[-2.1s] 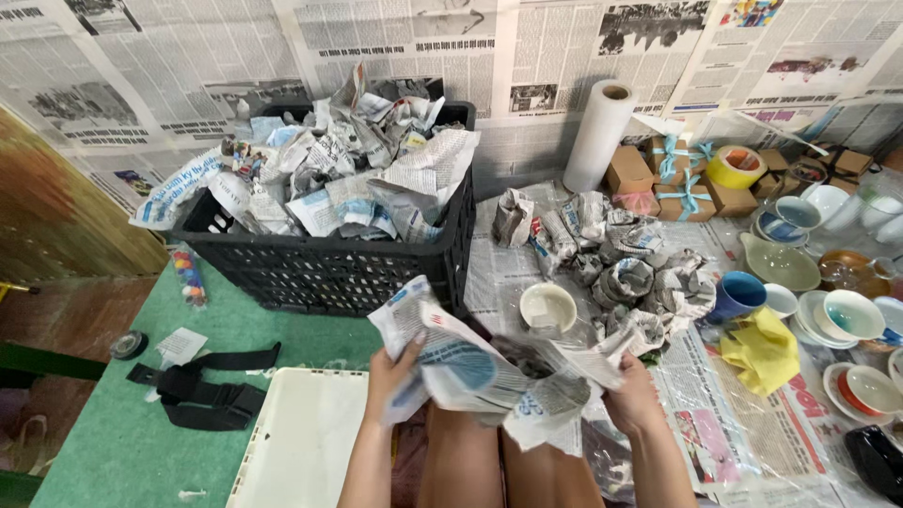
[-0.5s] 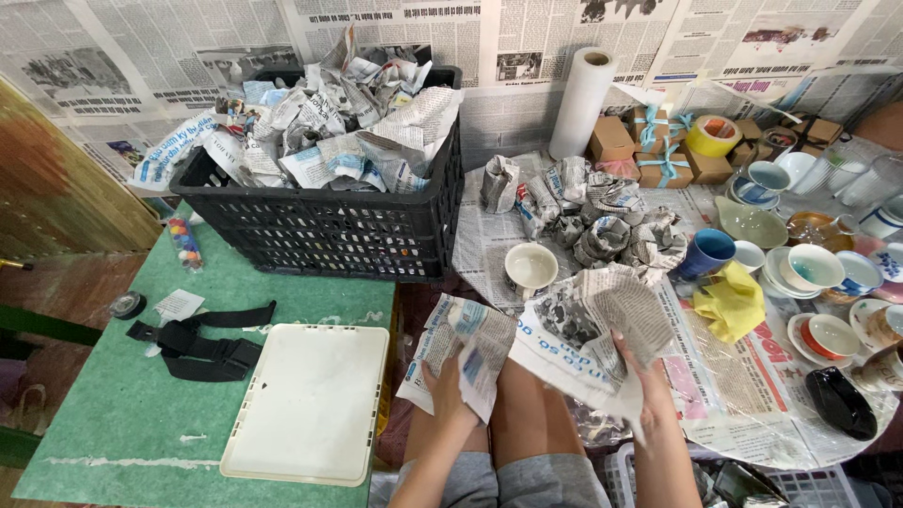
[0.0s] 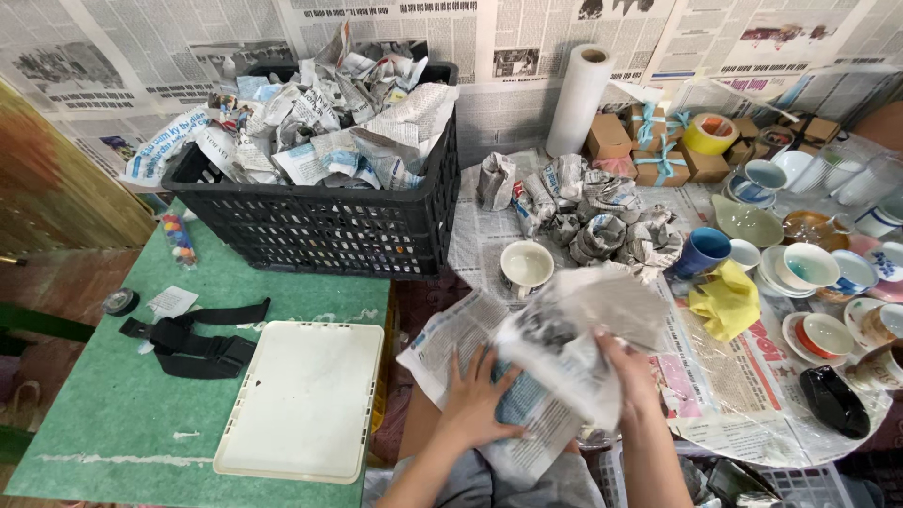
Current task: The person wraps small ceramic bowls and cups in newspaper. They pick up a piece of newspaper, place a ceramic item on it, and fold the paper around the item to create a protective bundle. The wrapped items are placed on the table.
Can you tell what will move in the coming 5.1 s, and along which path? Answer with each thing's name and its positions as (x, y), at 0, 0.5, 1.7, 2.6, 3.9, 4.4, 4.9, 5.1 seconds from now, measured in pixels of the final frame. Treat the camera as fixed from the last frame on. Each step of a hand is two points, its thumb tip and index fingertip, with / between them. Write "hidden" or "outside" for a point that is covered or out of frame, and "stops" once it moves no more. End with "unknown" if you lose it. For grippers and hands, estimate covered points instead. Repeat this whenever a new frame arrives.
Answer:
white cup with dark blue pattern: (526, 264) (526, 264) (526, 264) (526, 264) (526, 264) (535, 254) (485, 304) (442, 347)
newspaper sheet with blue panel: (487, 388) (428, 338) (430, 375) (423, 361) (413, 365) (413, 362) (421, 377) (409, 375)
newspaper sheet with blue headline: (578, 339) (499, 331) (517, 367) (509, 370) (500, 364) (494, 359) (495, 398) (497, 362)
left hand: (528, 440)/(519, 365) (456, 353)/(461, 338) (528, 397)/(494, 335) (500, 373)/(497, 334) (501, 385)/(499, 337) (502, 403)/(497, 339) (489, 386)/(485, 338) (491, 379)/(486, 339)
right hand: (600, 337)/(597, 335) (532, 328)/(534, 318) (540, 320)/(545, 304) (530, 376)/(548, 356) (539, 290)/(557, 290) (545, 267)/(552, 270) (502, 324)/(476, 317) (457, 368)/(433, 373)

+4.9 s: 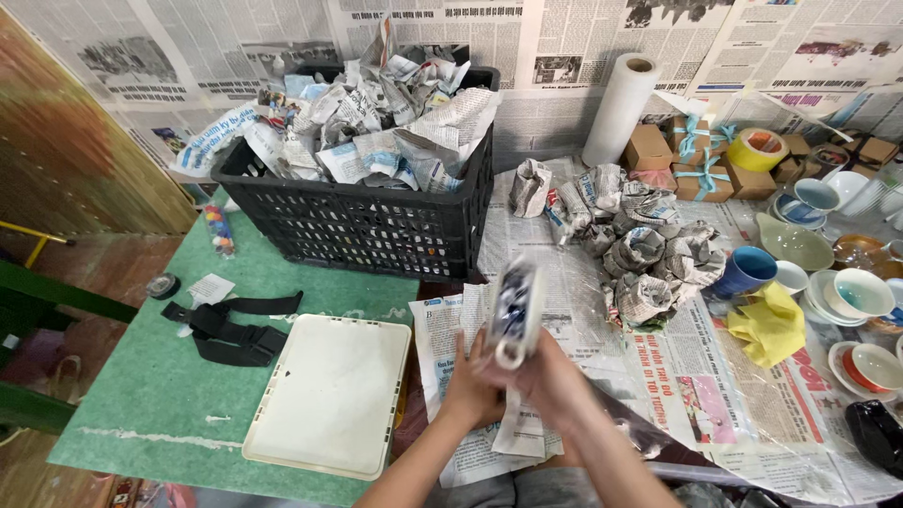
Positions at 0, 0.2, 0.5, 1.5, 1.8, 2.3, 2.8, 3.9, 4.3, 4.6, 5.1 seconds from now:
white cup with dark blue pattern: (515, 313) (467, 354) (506, 338) (513, 336) (496, 361) (492, 375) (498, 384) (495, 377) (487, 377) (486, 379) (497, 374)
newspaper sheet with blue panel: (442, 381) (430, 378) (433, 373) (433, 367) (457, 424) (452, 409) (469, 442) (465, 429) (462, 432) (458, 433) (466, 430)
newspaper sheet with blue headline: (516, 409) (521, 372) (506, 402) (513, 418) (520, 422) (520, 422) (529, 416) (533, 402) (538, 392) (537, 378) (546, 394)
left hand: (510, 396)/(509, 347) (514, 389)/(510, 348) (500, 385)/(503, 348) (507, 390)/(504, 370) (439, 350)/(426, 334) (429, 354)/(431, 352) (479, 367)/(468, 356) (467, 369)/(445, 345) (459, 372)/(442, 345) (460, 370)/(442, 340) (470, 367)/(451, 338)
right hand: (531, 335)/(504, 326) (481, 376)/(456, 379) (519, 370)/(515, 354) (537, 357)/(532, 348) (526, 371)/(534, 363) (516, 373)/(523, 366) (519, 376)/(522, 365) (528, 352)/(545, 335) (535, 350)/(539, 338) (540, 355)/(544, 346) (552, 362)/(556, 352)

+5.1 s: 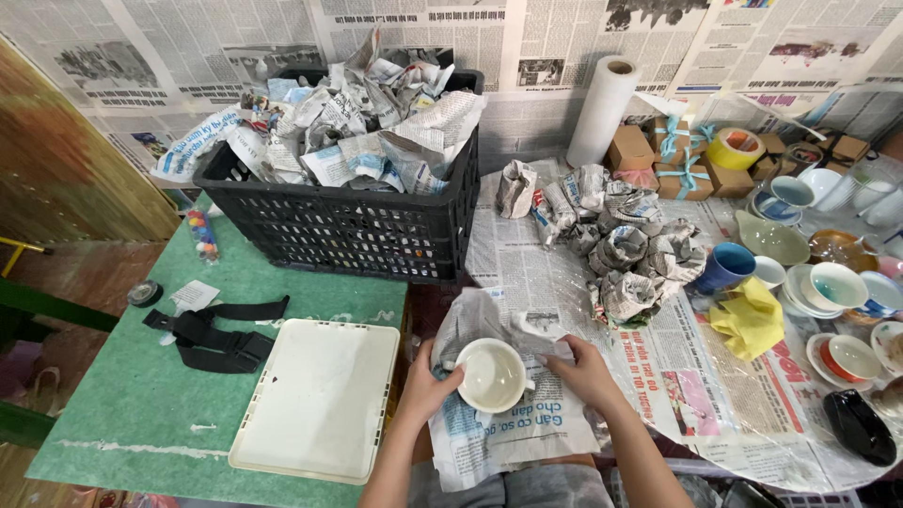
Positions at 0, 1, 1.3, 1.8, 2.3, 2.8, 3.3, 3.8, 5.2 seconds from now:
white cup with dark blue pattern: (490, 374) (490, 378) (491, 379) (493, 394) (497, 398) (498, 399) hidden hidden hidden
newspaper sheet with blue panel: (460, 430) (453, 422) (462, 440) (462, 447) stops
newspaper sheet with blue headline: (539, 392) (529, 381) (532, 389) (522, 422) (524, 407) (522, 386) (510, 385) (509, 377) (496, 381)
left hand: (462, 368)/(443, 340) (433, 346)/(436, 340) (472, 389)/(463, 343) (480, 378)/(477, 366) (481, 381)/(498, 361) (494, 384)/(496, 359) (504, 384)/(497, 354) (492, 385)/(497, 357) (478, 372)/(489, 347)
right hand: (544, 360)/(548, 350) (508, 333)/(508, 311) (522, 353)/(511, 338) (506, 384)/(501, 374) (513, 389)/(521, 328) (545, 388)/(541, 365) (530, 388)/(523, 362) (503, 433)/(496, 395) (479, 418)/(488, 384)

